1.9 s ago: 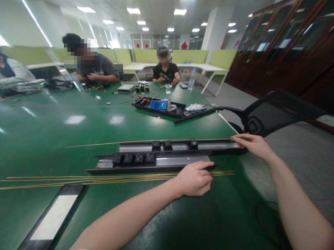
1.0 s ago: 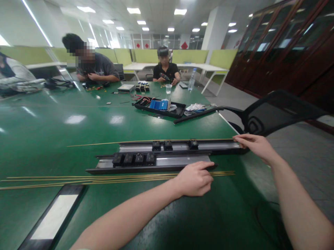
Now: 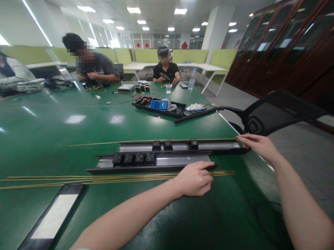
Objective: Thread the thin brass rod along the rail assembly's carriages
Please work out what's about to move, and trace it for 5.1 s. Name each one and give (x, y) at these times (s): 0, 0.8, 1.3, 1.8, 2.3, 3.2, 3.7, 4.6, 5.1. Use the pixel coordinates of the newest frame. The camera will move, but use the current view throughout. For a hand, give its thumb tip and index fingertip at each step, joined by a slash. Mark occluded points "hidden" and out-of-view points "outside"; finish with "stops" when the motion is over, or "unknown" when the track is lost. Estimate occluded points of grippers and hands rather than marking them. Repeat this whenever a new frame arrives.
right hand: (238, 139)/(237, 138) (237, 139)/(236, 138) (237, 139)/(235, 138) (236, 139)/(235, 138) (236, 139)/(235, 138) (231, 132)/(230, 132) (208, 137)/(205, 135) (197, 139)/(196, 139) (198, 139)/(197, 139)

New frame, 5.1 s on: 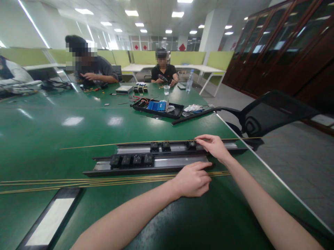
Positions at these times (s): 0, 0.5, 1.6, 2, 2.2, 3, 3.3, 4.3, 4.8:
right hand: (196, 140)/(195, 140) (197, 141)/(196, 140) (198, 141)/(196, 140) (199, 141)/(197, 140) (199, 141)/(198, 140) (202, 141)/(200, 140) (203, 141)/(201, 140) (206, 140)/(204, 140) (208, 140)/(206, 139)

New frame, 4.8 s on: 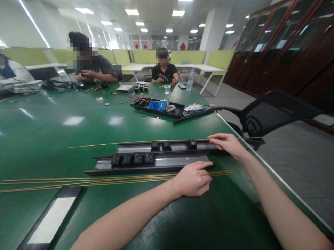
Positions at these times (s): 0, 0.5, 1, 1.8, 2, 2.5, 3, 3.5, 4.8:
right hand: (209, 140)/(207, 139) (211, 140)/(209, 139) (215, 139)/(213, 139) (221, 140)/(219, 139) (222, 139)/(220, 139) (225, 139)/(224, 138) (230, 139)/(229, 138) (234, 139)/(233, 138) (233, 139)/(232, 137)

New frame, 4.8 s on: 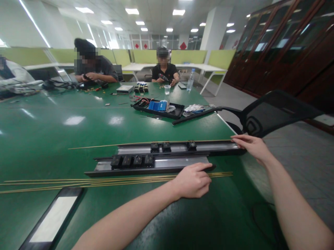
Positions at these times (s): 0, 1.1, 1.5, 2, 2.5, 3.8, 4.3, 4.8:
right hand: (232, 140)/(231, 138) (236, 135)/(235, 135) (215, 135)/(212, 135) (198, 140)/(196, 140) stops

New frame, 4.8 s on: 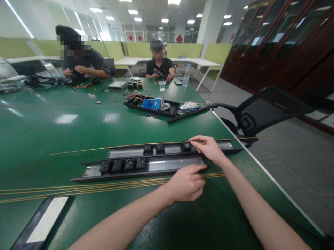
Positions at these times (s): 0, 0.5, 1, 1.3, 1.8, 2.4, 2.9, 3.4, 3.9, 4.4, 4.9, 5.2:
right hand: (190, 142)/(189, 142) (192, 142)/(190, 142) (194, 142)/(193, 141) (195, 142)/(193, 141) (196, 142)/(194, 141) (197, 142)/(195, 141) (198, 142)/(196, 141) (198, 142)/(196, 141) (198, 142)/(197, 141) (201, 141)/(199, 141) (204, 141)/(203, 141) (206, 141)/(204, 141)

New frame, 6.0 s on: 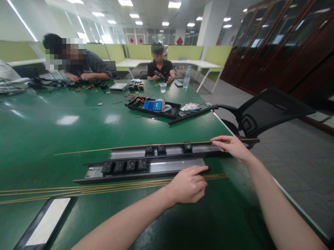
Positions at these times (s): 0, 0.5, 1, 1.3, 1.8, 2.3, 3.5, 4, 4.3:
right hand: (212, 142)/(210, 142) (216, 142)/(214, 141) (220, 142)/(219, 141) (222, 142)/(220, 141) (226, 142)/(225, 140) (229, 142)/(229, 140) (229, 137)/(230, 135) stops

